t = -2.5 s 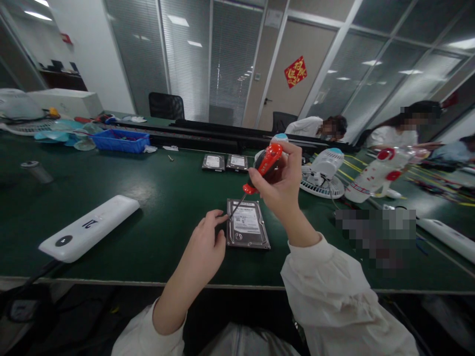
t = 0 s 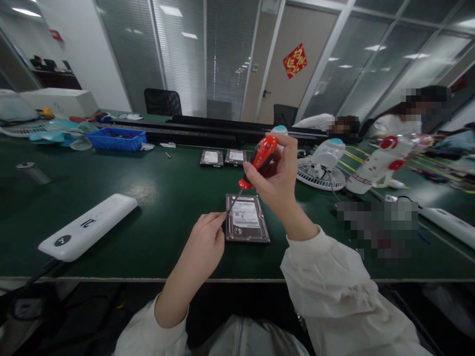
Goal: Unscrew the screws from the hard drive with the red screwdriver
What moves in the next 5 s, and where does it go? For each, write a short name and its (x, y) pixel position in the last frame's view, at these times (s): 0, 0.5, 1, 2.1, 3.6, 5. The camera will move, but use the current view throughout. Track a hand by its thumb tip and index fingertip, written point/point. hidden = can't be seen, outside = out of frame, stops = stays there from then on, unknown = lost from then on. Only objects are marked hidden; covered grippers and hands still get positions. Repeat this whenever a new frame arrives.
right hand: (243, 165)/(263, 139) (237, 168)/(256, 132) (242, 164)/(255, 127) (240, 158)/(255, 131) (249, 155)/(257, 126) (258, 153)/(261, 120)

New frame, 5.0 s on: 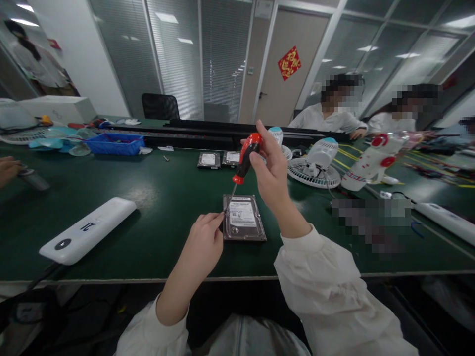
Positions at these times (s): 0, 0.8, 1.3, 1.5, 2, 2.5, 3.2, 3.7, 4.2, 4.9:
right hand: (251, 154)/(254, 122) (249, 157)/(254, 123) (253, 153)/(257, 124) (243, 156)/(258, 135) (243, 158)/(259, 132) (245, 157)/(253, 132) (244, 157)/(253, 129) (242, 157)/(254, 134) (242, 157)/(254, 130) (256, 154)/(258, 126)

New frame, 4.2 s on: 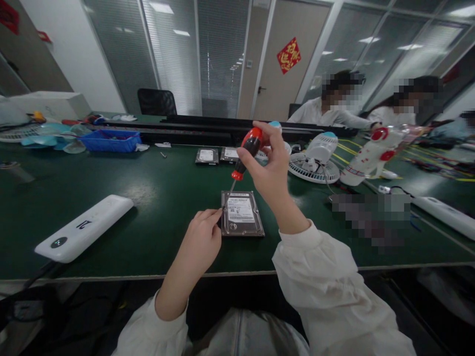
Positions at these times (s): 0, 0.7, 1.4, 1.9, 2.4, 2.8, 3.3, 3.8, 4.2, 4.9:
right hand: (239, 151)/(250, 124) (253, 149)/(255, 119) (243, 148)/(261, 131) (250, 148)/(253, 119) (246, 149)/(253, 117) (245, 148)/(251, 122) (243, 150)/(250, 123) (250, 149)/(255, 122) (247, 148)/(252, 126) (254, 147)/(254, 123)

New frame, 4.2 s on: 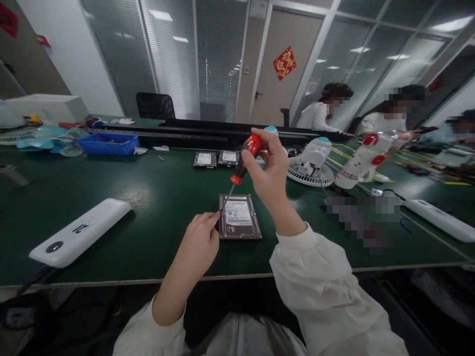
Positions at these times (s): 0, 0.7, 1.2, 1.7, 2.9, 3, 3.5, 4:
red and black screwdriver: (242, 167) (243, 167) (244, 167) (242, 168) (235, 166) (235, 166) (232, 166) (229, 166)
right hand: (244, 153)/(249, 132) (251, 152)/(251, 129) (253, 151)/(252, 129) (246, 153)/(253, 134) (232, 157)/(238, 130) (237, 155)/(237, 128) (229, 147)/(227, 132) (222, 146)/(219, 135)

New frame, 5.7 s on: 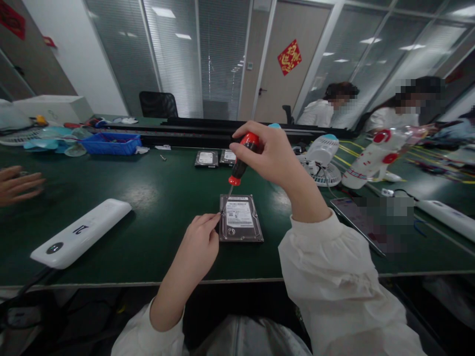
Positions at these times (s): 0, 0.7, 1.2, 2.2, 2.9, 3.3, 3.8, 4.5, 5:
right hand: (232, 146)/(232, 142) (235, 148)/(237, 141) (236, 148)/(240, 144) (232, 149)/(235, 144) (240, 151)/(237, 138) (239, 150)/(237, 138) stops

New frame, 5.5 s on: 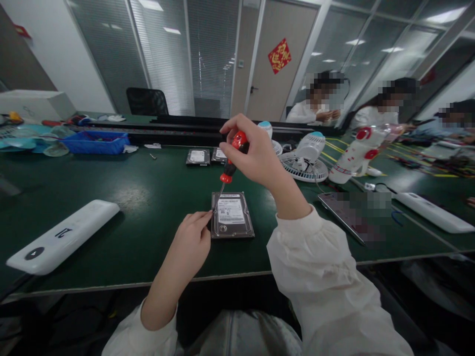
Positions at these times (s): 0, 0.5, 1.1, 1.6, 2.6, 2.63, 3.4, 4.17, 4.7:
right hand: (226, 147)/(223, 138) (229, 151)/(223, 133) (229, 148)/(222, 139) (224, 142)/(223, 140) (228, 151)/(224, 132) (229, 151)/(224, 132) (219, 147)/(219, 129) (226, 141)/(222, 131) (226, 144)/(222, 137)

